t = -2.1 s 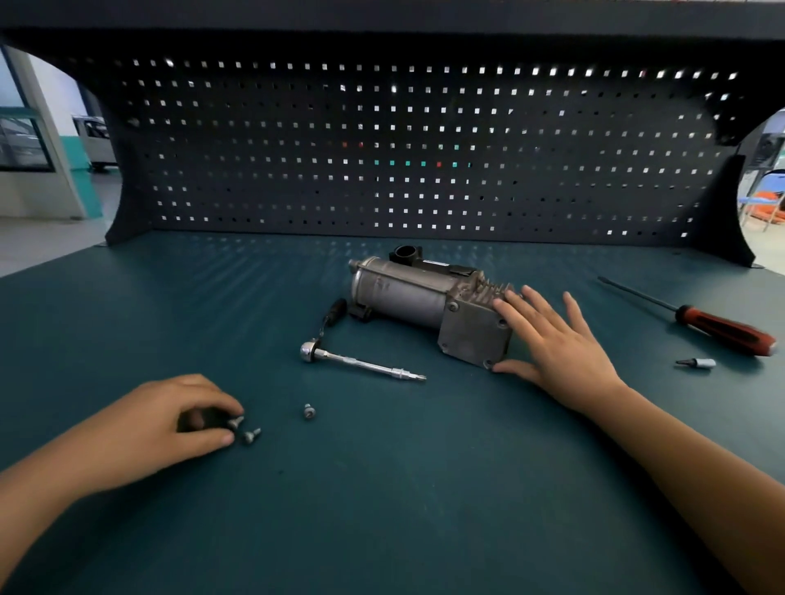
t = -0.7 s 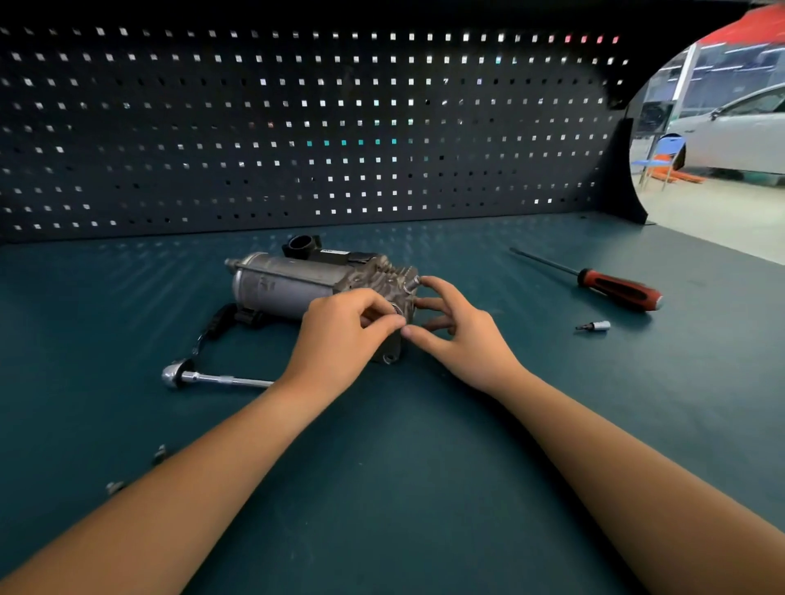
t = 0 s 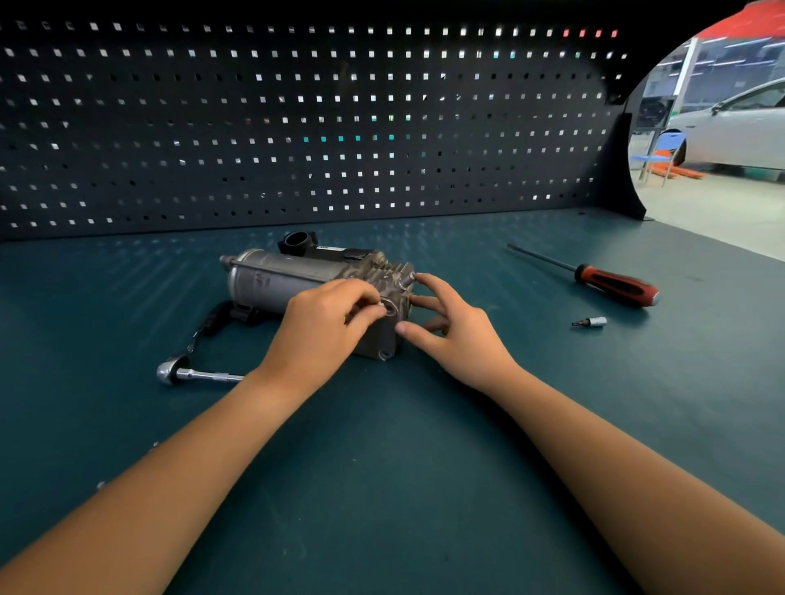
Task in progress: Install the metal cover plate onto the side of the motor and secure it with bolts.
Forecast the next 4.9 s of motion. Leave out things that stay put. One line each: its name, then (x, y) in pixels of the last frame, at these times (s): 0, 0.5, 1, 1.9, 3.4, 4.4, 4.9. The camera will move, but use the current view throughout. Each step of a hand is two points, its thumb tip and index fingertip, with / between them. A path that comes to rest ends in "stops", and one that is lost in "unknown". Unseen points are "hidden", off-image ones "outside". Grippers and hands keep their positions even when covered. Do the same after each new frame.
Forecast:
ratchet wrench with black handle and extension bar: (191, 368) (191, 368) (191, 368) (191, 368) (191, 368) (156, 326) (178, 342)
small silver bolt: (384, 304) (386, 314) (391, 308) (394, 309) hidden hidden (381, 389)
left hand: (379, 310)/(375, 302) (381, 313)/(383, 305) (386, 310)/(389, 309) (389, 301)/(389, 296) (390, 387)/(402, 388) (160, 286)/(160, 300) (178, 280)/(166, 312)
right hand: (393, 327)/(410, 270) (392, 327)/(409, 269) (393, 328)/(396, 276) (396, 319)/(394, 280) (400, 318)/(411, 288) (329, 351)/(345, 369) (316, 303)/(301, 300)

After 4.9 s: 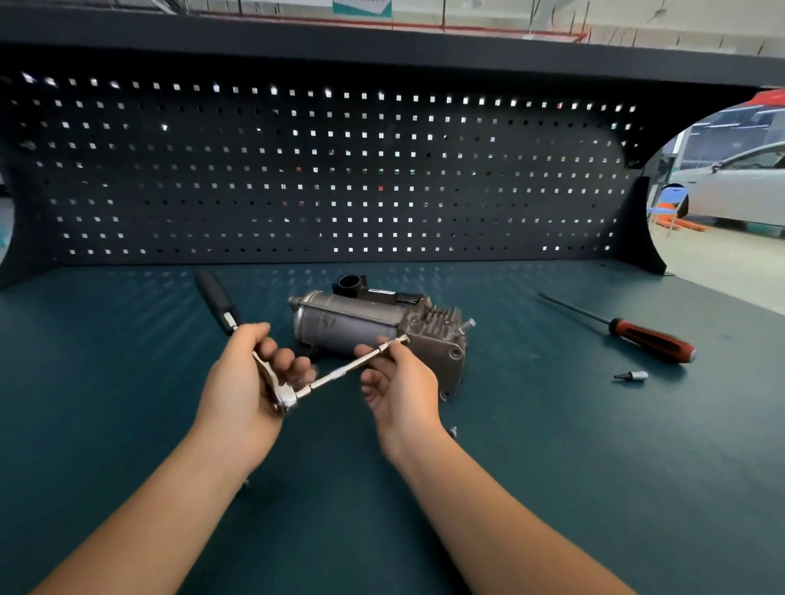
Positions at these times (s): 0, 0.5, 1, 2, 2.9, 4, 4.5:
ratchet wrench with black handle and extension bar: (275, 380) (299, 403) (298, 395) (313, 380) (407, 415) (310, 403) (395, 393)
left hand: (268, 321)/(262, 351) (290, 319)/(284, 376) (262, 303)/(274, 361) (284, 308)/(307, 364) (428, 426)/(420, 417) (273, 339)/(310, 341) (427, 405)/(438, 399)
right hand: (383, 347)/(372, 344) (386, 354)/(373, 346) (372, 345)/(348, 361) (333, 384)/(349, 395) (387, 354)/(375, 363) (391, 354)/(377, 353) (413, 352)/(414, 369)

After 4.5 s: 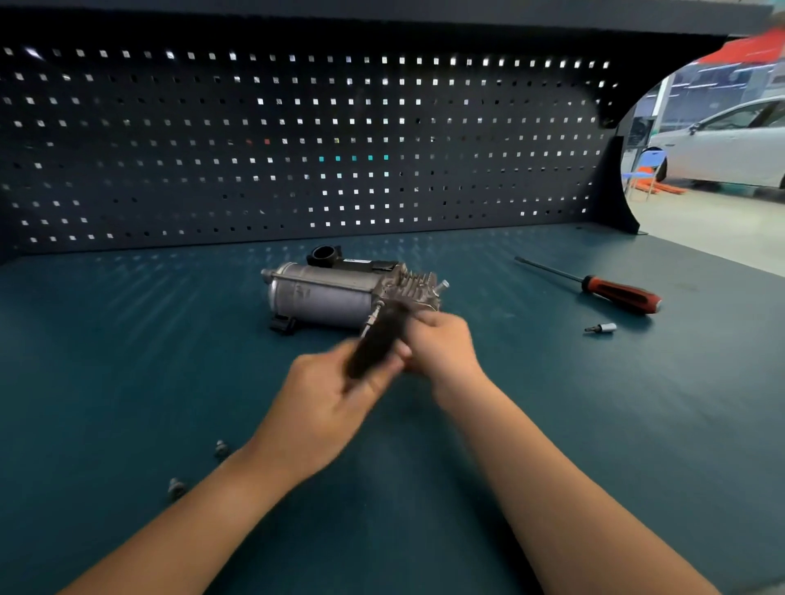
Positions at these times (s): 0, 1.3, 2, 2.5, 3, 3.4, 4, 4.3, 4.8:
ratchet wrench with black handle and extension bar: (368, 353) (298, 373) (358, 369) (390, 444) (382, 447) stops
small silver bolt: (443, 390) (443, 390) (443, 390) (443, 390) (438, 345) (435, 311) stops
left hand: (394, 358)/(405, 352) (272, 293)/(310, 306) (380, 375)/(377, 368) (429, 404)/(416, 410) (441, 359)/(444, 351) (435, 313)/(434, 308) (431, 312)/(432, 306) (430, 310)/(431, 304) (426, 302)/(427, 310)
right hand: (387, 316)/(387, 330) (440, 310)/(432, 300) (442, 311)/(434, 299) (436, 312)/(434, 306) (436, 314)/(432, 307) (437, 314)/(433, 306) stops

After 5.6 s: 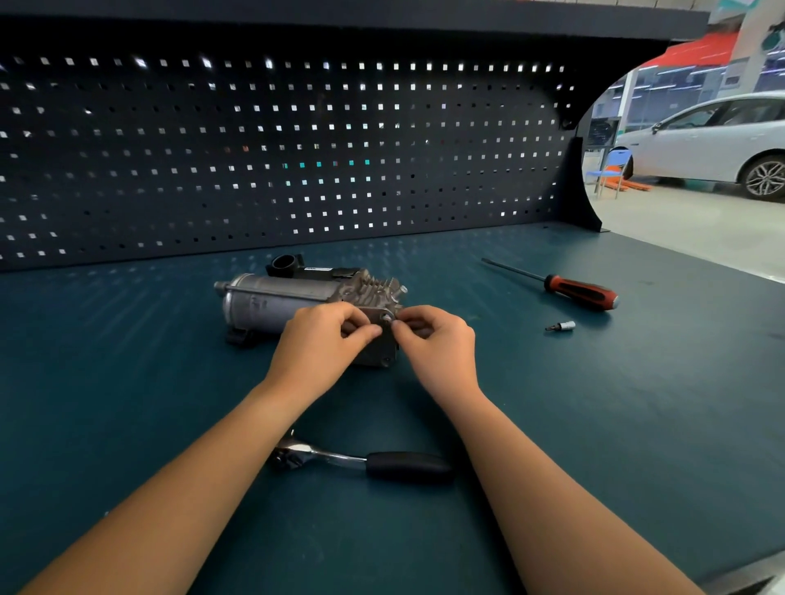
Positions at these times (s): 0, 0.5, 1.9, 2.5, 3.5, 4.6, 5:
ratchet wrench with black handle and extension bar: (336, 460) (343, 460) (283, 391) (295, 389) (322, 363) (340, 372) (428, 340)
left hand: (379, 324)/(371, 323) (399, 462)/(405, 429) (243, 271)/(242, 343) (204, 296)/(238, 344) (227, 288)/(294, 308) (268, 277)/(319, 311) (461, 331)/(438, 354)
right hand: (397, 319)/(392, 316) (398, 319)/(391, 319) (396, 315)/(394, 315) (394, 321)/(388, 315) (329, 402)/(321, 355) (381, 330)/(353, 334) (393, 336)/(399, 334)

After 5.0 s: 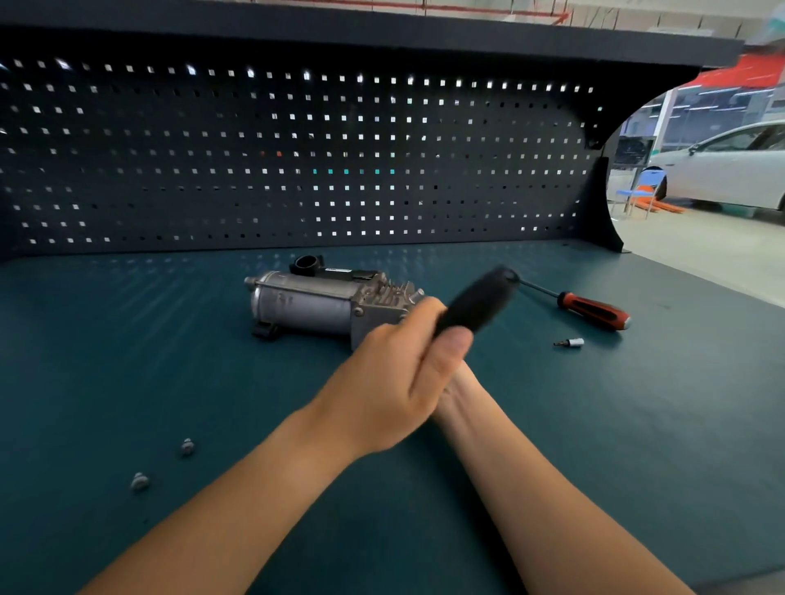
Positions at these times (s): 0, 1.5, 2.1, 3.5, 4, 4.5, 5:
ratchet wrench with black handle and extension bar: (435, 343) (383, 333) (297, 375) (146, 421) (190, 422) (160, 448) (213, 460)
gray motor with metal cover plate: (335, 309) (335, 309) (340, 307) (307, 322) (310, 324) stops
left hand: (461, 334)/(441, 354) (404, 316)/(397, 342) (205, 329)/(247, 348) (71, 340)/(91, 372) (217, 409)/(213, 425) (65, 350)/(99, 393) (259, 480)/(238, 463)
right hand: (403, 338)/(408, 336) (385, 325)/(382, 342) (400, 355)/(396, 295) (332, 369)/(348, 325) (333, 375)/(339, 341) (339, 365)/(343, 330) (340, 368)/(344, 330)

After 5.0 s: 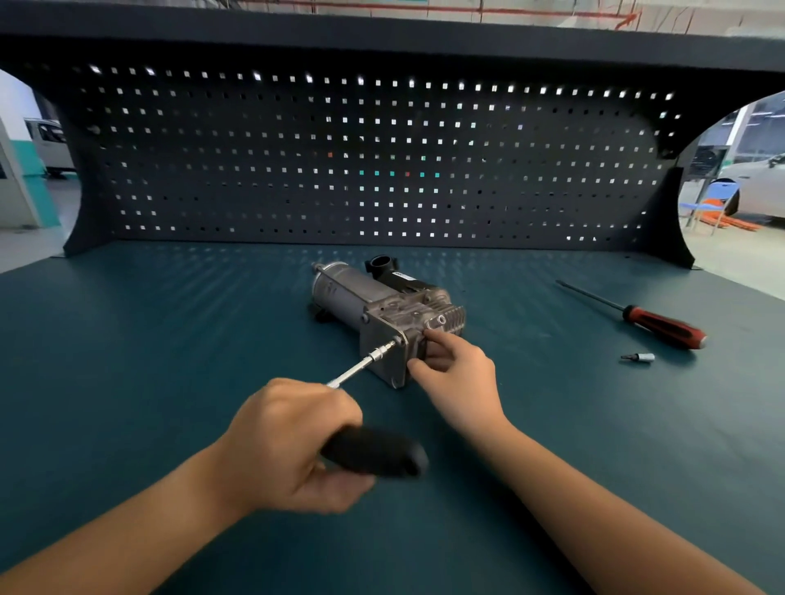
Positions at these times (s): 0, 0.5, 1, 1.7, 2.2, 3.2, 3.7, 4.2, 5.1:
ratchet wrench with black handle and extension bar: (337, 423) (267, 390) (361, 424) (304, 369) (288, 403) (356, 398) (272, 401) (359, 447) (294, 365)
left hand: (382, 444)/(352, 430) (196, 300)/(227, 335) (424, 457)/(379, 435) (303, 320)/(307, 340) (227, 292)/(261, 339) (373, 391)/(364, 416) (209, 317)/(234, 353) (428, 482)/(383, 450) (272, 260)/(285, 306)
right hand: (412, 360)/(415, 324) (411, 348)/(422, 334) (408, 349)/(426, 327) (414, 348)/(423, 327) (415, 347)/(428, 322) (414, 348)/(426, 325) (416, 346)/(428, 323) (416, 349)/(423, 327) (410, 344)/(421, 336)

